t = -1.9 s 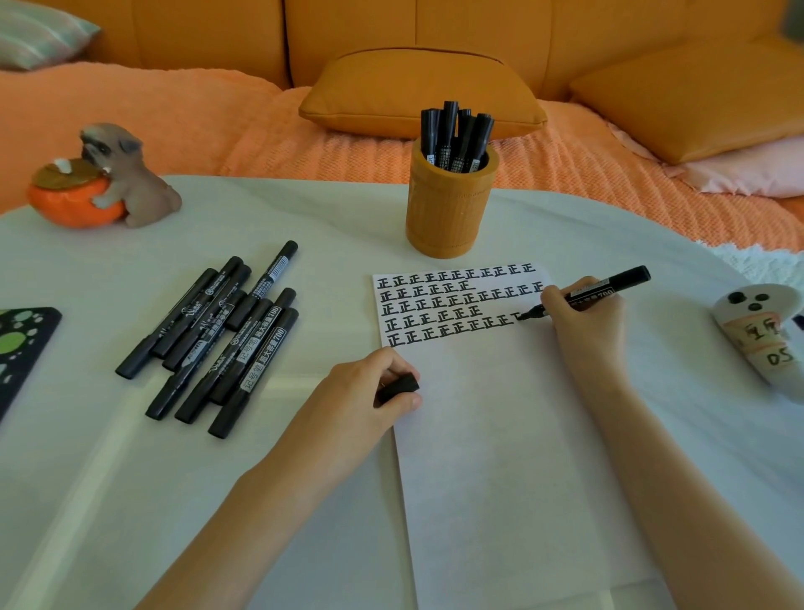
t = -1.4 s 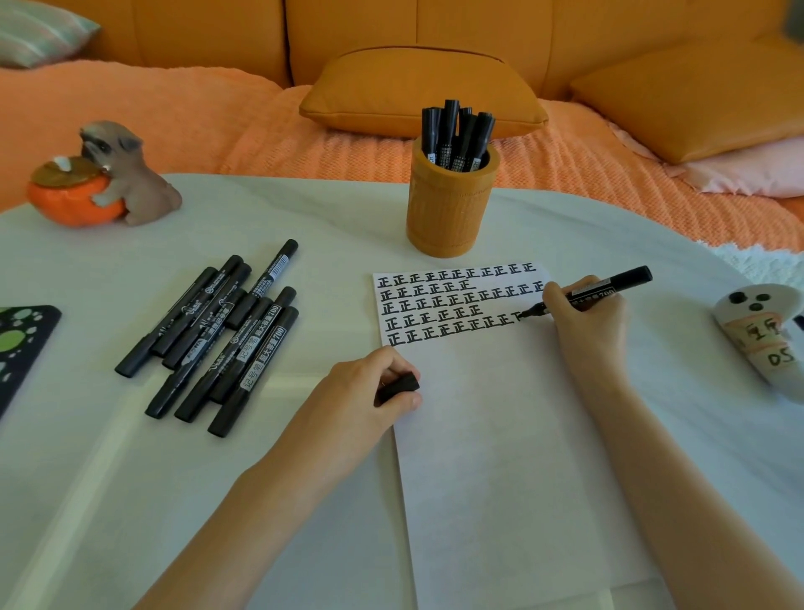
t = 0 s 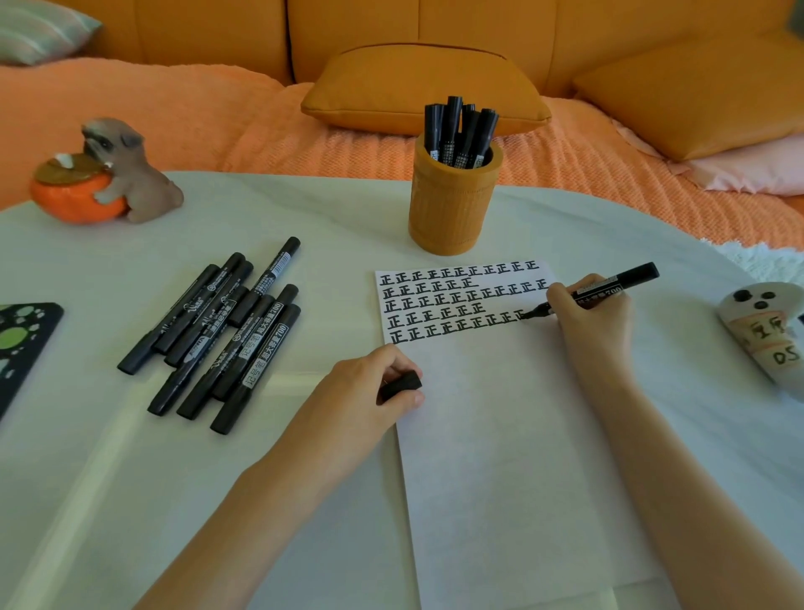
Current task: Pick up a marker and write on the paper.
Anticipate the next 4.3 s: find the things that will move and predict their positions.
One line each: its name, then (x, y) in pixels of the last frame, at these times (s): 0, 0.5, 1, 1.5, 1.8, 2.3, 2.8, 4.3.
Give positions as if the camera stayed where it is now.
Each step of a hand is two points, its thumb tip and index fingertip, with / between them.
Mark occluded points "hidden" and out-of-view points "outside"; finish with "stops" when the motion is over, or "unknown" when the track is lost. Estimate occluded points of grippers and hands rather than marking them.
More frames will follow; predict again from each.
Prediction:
black marker: (593, 291) (592, 291) (599, 291) (598, 271) (530, 300) (481, 321) (480, 320) (509, 162)
black marker cap: (400, 385) (400, 386) (399, 385) (403, 360) (402, 344) (413, 351) (413, 349) (544, 116)
left hand: (425, 390)/(427, 377) (425, 390)/(424, 377) (425, 391)/(425, 380) (430, 368)/(437, 348) (431, 356)/(409, 335) (447, 365)/(423, 350) (449, 360)/(435, 347) (309, 347)/(307, 318)
right hand: (554, 290)/(565, 304) (552, 292)/(560, 300) (561, 289)/(574, 302) (548, 239)/(560, 266) (496, 263)/(522, 305) (457, 294)/(479, 329) (456, 300)/(482, 329) (506, 155)/(526, 137)

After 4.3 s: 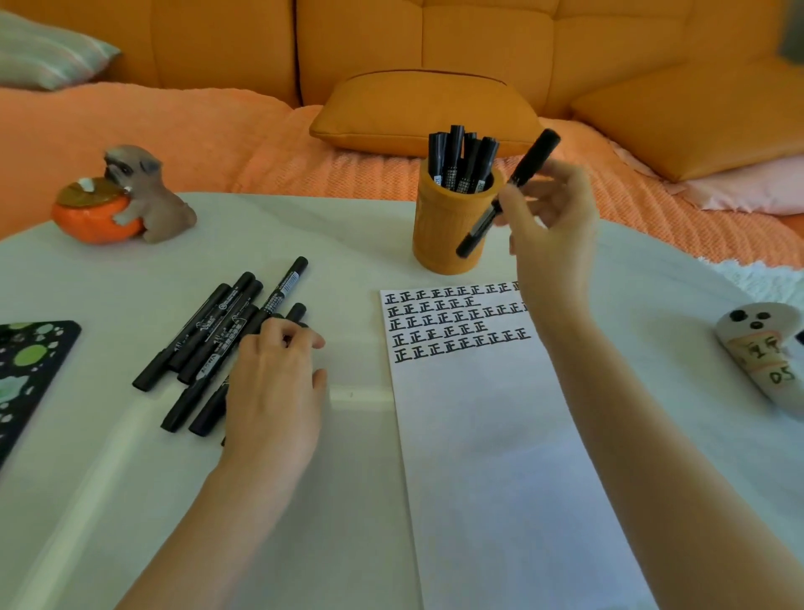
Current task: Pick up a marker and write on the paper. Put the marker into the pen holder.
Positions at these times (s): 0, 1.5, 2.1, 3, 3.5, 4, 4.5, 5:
black marker: (509, 192) (472, 166) stops
black marker: (264, 382) (394, 327) (432, 332) (438, 334) (499, 322) (600, 307) (608, 311) (598, 311)
black marker cap: hidden hidden (385, 362) (381, 372) (386, 377) (404, 403) stops
left hand: (316, 365)/(315, 336) (403, 340)/(383, 312) (417, 345)/(422, 358) (432, 338)/(431, 367) (421, 345)/(431, 355) (433, 407)/(434, 393) stops
right hand: (506, 184)/(525, 167) (386, 322)/(390, 344) (438, 301)/(441, 322) (451, 298)/(448, 318) (479, 303)/(467, 294) (555, 290)/(569, 330) (567, 301)/(574, 323) (558, 301)/(565, 324)

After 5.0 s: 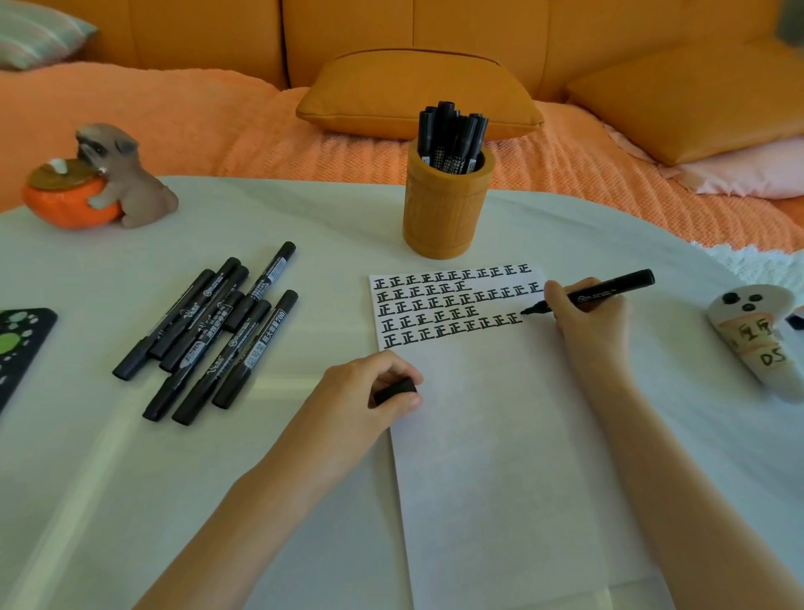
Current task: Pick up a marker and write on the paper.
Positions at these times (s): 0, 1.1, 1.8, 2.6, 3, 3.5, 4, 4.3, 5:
black marker: (590, 293) (597, 294) (595, 295) (599, 296) (594, 295) (604, 294) (592, 278) (531, 300) (462, 330)
black marker cap: (394, 391) (394, 391) (394, 391) (394, 391) (394, 391) (394, 392) (398, 376) (395, 353) (402, 362)
left hand: (421, 394)/(427, 384) (419, 395)/(426, 384) (420, 395)/(428, 383) (422, 395)/(428, 385) (421, 395)/(427, 384) (420, 396)/(428, 385) (422, 381)/(435, 365) (422, 363)/(404, 341) (435, 369)/(415, 360)
right hand: (550, 285)/(557, 307) (558, 293)/(567, 309) (556, 289)/(562, 307) (559, 294)/(563, 307) (553, 294)/(562, 309) (567, 294)/(573, 306) (541, 257)/(558, 274) (498, 264)/(503, 303) (441, 310)/(446, 341)

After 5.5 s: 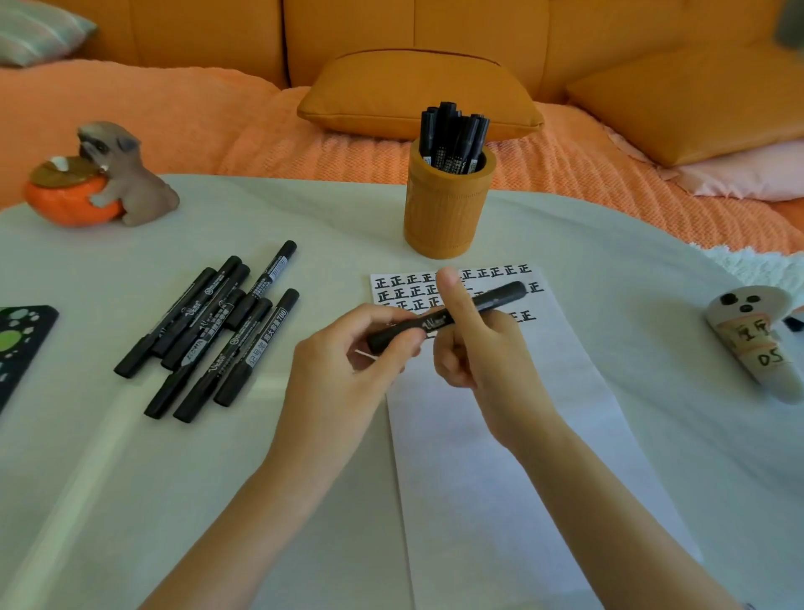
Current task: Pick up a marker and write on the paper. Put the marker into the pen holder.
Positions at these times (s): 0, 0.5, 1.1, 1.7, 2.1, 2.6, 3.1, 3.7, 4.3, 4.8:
black marker: (447, 316) (416, 325) (479, 129) (477, 149) (484, 147) stops
black marker cap: (389, 337) (364, 331) (509, 79) hidden hidden hidden hidden hidden hidden hidden
black marker: (258, 347) (258, 347) (258, 347) (258, 347) (258, 347) (289, 355) (409, 333) (432, 324) (486, 311) (606, 284)
black marker cap: (231, 389) (231, 389) (231, 389) (231, 389) (264, 382) (311, 373) (366, 362) (378, 356) (376, 373) (388, 380)
left hand: (419, 335)/(424, 322) (404, 303)/(396, 342) (374, 307)/(395, 336) (352, 319)/(369, 326) (303, 324)/(311, 304) (299, 347)/(307, 317) (408, 345)/(393, 312) (422, 337)/(418, 359) (432, 352)/(420, 356) (411, 376)/(416, 354)
right hand: (437, 272)/(450, 351) (398, 331)/(399, 315) (483, 120)/(526, 58) (456, 140)/(460, 94) (459, 190)/(478, 132) (452, 298)/(434, 274) (421, 300)/(408, 330) (447, 288)/(428, 319) (473, 287)/(480, 295) (561, 270)/(567, 303)

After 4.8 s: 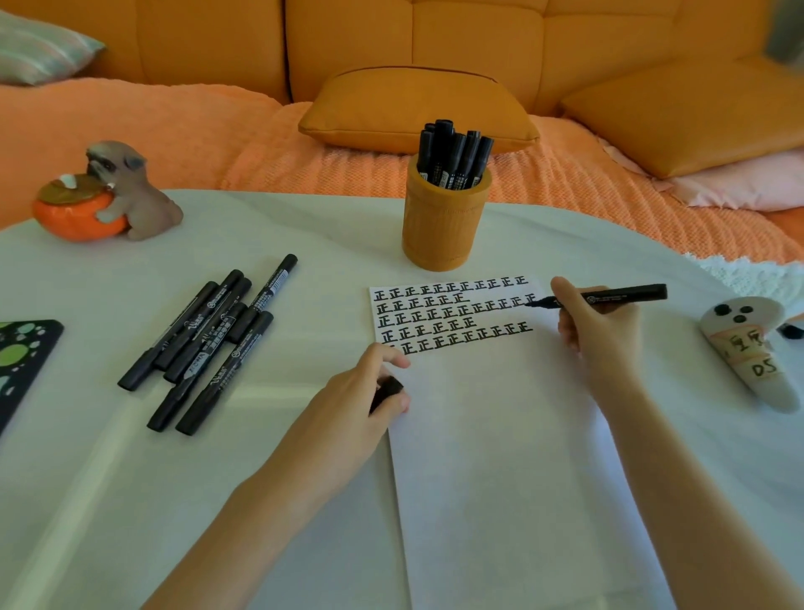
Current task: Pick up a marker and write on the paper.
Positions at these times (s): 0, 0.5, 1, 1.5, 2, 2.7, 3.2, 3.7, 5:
black marker: (599, 297) (608, 306) (602, 305) (604, 305) (603, 306) (606, 306) (606, 306) (604, 306) (614, 308)
right hand: (556, 282)/(562, 315) (570, 298)/(580, 318) (565, 297)/(573, 319) (572, 295)/(580, 317) (569, 303)/(578, 318) (569, 304)/(579, 317) (568, 302)/(577, 318) (566, 306)/(579, 318) (577, 306)/(584, 317)

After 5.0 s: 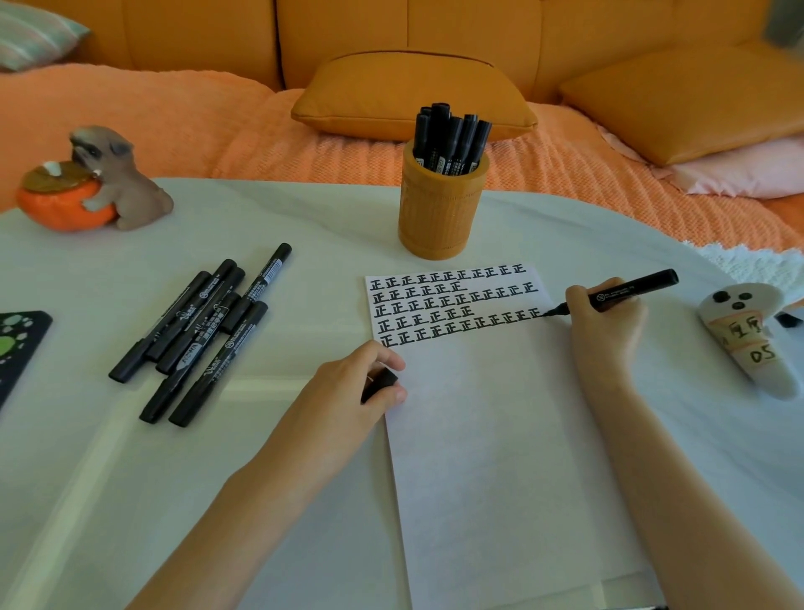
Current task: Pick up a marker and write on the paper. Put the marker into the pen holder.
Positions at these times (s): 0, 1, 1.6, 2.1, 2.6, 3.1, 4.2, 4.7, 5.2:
black marker: (613, 294) (484, 302) (445, 321) (441, 317) (396, 314) (435, 246) (449, 144) (438, 142) (438, 142)
black marker cap: (379, 384) (386, 353) (386, 352) (381, 348) (342, 328) (431, 202) (448, 133) (439, 132) (439, 132)
left hand: (406, 386)/(407, 369) (419, 361)/(402, 336) (418, 355)/(402, 347) (418, 348)/(418, 326) (378, 305)/(378, 337) (355, 277)/(385, 322) (341, 310)/(361, 326) (271, 327)/(273, 310) (256, 350)/(259, 325)
right hand: (575, 293)/(583, 304) (457, 277)/(467, 331) (427, 300)/(449, 355) (420, 297)/(439, 353) (401, 325)/(404, 303) (424, 251)/(436, 223) (444, 147)/(449, 111) (454, 233)/(453, 203) (454, 316)/(438, 289)

